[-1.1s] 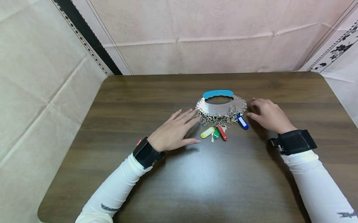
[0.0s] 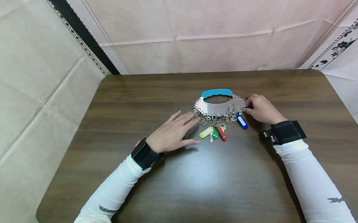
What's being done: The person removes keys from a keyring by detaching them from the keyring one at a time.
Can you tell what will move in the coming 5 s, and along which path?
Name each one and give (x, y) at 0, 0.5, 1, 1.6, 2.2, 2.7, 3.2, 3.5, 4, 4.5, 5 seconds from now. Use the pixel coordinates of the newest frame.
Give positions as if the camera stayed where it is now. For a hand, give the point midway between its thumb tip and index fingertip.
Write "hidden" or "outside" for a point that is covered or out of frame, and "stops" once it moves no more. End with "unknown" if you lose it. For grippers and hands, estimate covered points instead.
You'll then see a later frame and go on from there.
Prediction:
right hand: (244, 109) (244, 108) (244, 109) (245, 110) (248, 104) (249, 102) (250, 98) (249, 96) (251, 90) (251, 83) (246, 77)

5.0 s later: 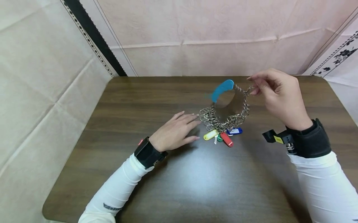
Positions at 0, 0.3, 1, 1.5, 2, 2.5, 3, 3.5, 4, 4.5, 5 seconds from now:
metal key holder with blue handle, rings and tagged keys: (228, 111) (233, 111) (234, 117) (233, 118) (231, 124) (220, 126) (218, 130) (216, 130) (208, 128) (206, 125) (201, 122)
left hand: (199, 131) (198, 131) (197, 130) (196, 122) (198, 114) (197, 111) (196, 110) (197, 124) (186, 125) (186, 121) (177, 117)
right hand: (251, 80) (250, 79) (250, 80) (252, 77) (253, 78) (233, 90) (227, 94) (227, 92) (230, 92) (233, 101) (232, 108)

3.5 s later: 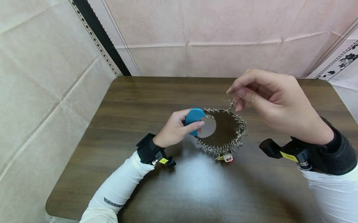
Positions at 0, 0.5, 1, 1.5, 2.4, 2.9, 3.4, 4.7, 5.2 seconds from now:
metal key holder with blue handle, rings and tagged keys: (221, 130) (213, 128) (211, 126) (206, 122) (193, 108) (194, 109) (195, 112) (195, 111) (194, 109)
left hand: (201, 124) (191, 125) (190, 121) (182, 117) (168, 106) stops
right hand: (233, 92) (236, 93) (239, 102) (237, 109) (218, 127) (212, 135) (214, 140) (219, 136) (226, 137)

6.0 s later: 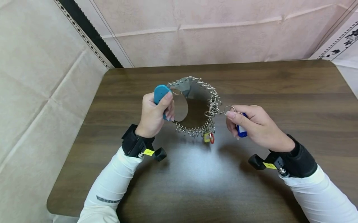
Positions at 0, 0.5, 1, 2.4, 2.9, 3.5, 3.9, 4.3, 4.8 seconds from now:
metal key holder with blue handle, rings and tagged keys: (195, 107) (208, 113) (216, 117) (219, 127) (219, 129) (217, 132) (214, 133) stops
left hand: (169, 103) (186, 106) (193, 111) (194, 106) (223, 110) (224, 114) (223, 113) stops
right hand: (229, 122) (237, 117) (241, 113) (232, 119) (233, 122) (229, 122) (225, 124) stops

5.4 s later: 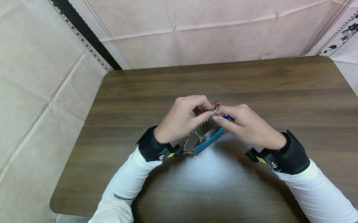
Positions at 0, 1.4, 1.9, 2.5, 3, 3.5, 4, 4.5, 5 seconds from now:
metal key holder with blue handle, rings and tagged keys: (206, 131) (209, 129) (209, 129) (210, 129) (210, 128) (210, 128) (212, 128) (215, 128) (217, 129)
right hand: (216, 122) (219, 121) (216, 122) (217, 122) (219, 122) (222, 121) (225, 121) stops

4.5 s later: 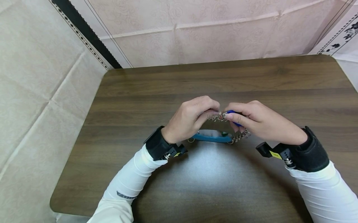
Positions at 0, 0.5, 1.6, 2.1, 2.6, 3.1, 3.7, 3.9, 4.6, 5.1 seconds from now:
left hand: (218, 112) (218, 115) (223, 117) (222, 117) (220, 115) stops
right hand: (227, 120) (228, 120) (231, 119) (224, 114) (227, 106) (232, 110) (224, 118) (222, 121) (220, 117) (223, 112)

